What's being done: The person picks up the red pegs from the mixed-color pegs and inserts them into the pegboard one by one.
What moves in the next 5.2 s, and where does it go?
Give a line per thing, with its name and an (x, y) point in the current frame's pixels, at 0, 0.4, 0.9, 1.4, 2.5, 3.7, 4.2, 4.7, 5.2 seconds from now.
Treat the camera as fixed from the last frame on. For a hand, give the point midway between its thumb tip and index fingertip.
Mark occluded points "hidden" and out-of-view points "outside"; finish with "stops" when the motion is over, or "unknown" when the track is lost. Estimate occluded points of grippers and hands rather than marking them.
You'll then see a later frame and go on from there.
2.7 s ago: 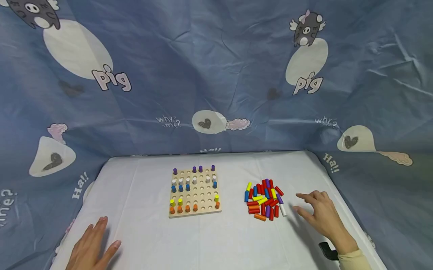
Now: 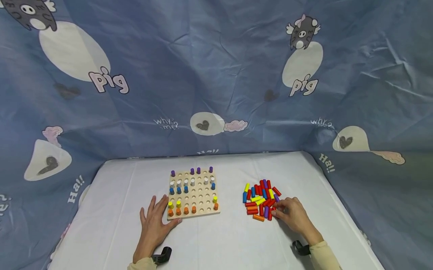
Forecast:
red wooden peg: (273, 208) (273, 207) (271, 204) (267, 200) (254, 186) (218, 185) (203, 185) (191, 190) (177, 193)
right hand: (268, 210) (269, 210) (268, 208) (267, 200) (252, 186) (214, 185) (199, 184) (186, 189) (172, 192)

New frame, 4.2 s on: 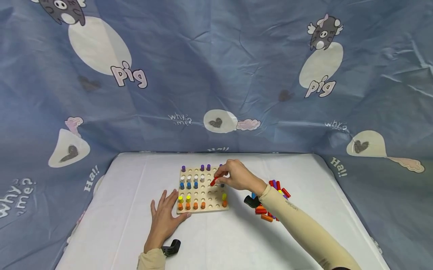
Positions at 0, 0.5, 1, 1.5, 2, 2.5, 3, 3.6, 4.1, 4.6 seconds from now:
red wooden peg: (214, 181) (201, 186) (187, 188) (183, 191) stops
right hand: (210, 181) (197, 185) (183, 187) (178, 189) (178, 190) (177, 190) (176, 191) (175, 192) (176, 190) (192, 182)

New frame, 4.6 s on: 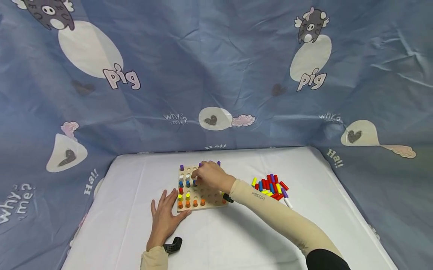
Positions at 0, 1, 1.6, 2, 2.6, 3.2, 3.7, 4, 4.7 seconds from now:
red wooden peg: (277, 207) (277, 207) (277, 207) (277, 207) (276, 208) (277, 209) (279, 204) (278, 200) (273, 193)
right hand: (190, 180) (239, 177) (270, 201) (271, 209) (270, 212) (271, 211) (275, 207) (277, 202) (271, 191)

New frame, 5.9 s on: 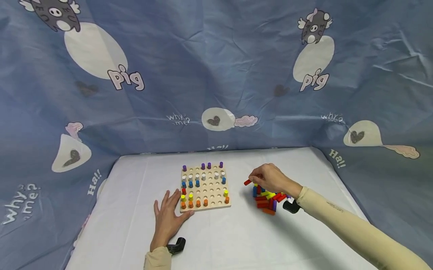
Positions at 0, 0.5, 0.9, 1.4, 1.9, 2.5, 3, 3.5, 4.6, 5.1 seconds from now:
red wooden peg: (248, 182) (233, 174) (224, 174) (209, 178) (202, 182) (194, 188) (192, 190) stops
right hand: (245, 179) (230, 171) (220, 171) (205, 174) (198, 178) (190, 185) (186, 188) stops

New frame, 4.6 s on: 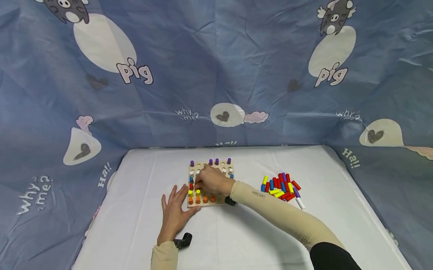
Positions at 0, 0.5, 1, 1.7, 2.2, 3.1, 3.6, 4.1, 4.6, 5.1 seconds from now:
right hand: (191, 186) (191, 186) (191, 184) (215, 175) (261, 168) (291, 198) (282, 198) stops

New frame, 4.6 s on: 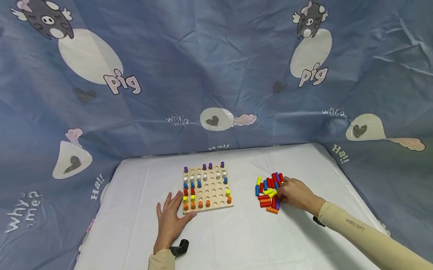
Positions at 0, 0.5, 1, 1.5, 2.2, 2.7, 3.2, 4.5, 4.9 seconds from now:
red wooden peg: (279, 197) (278, 195) (274, 192) (268, 191) (258, 183) (239, 181) (222, 180) (202, 188) (201, 189)
right hand: (276, 200) (276, 199) (273, 194) (268, 190) (254, 183) (235, 181) (218, 180) (198, 187) (196, 187)

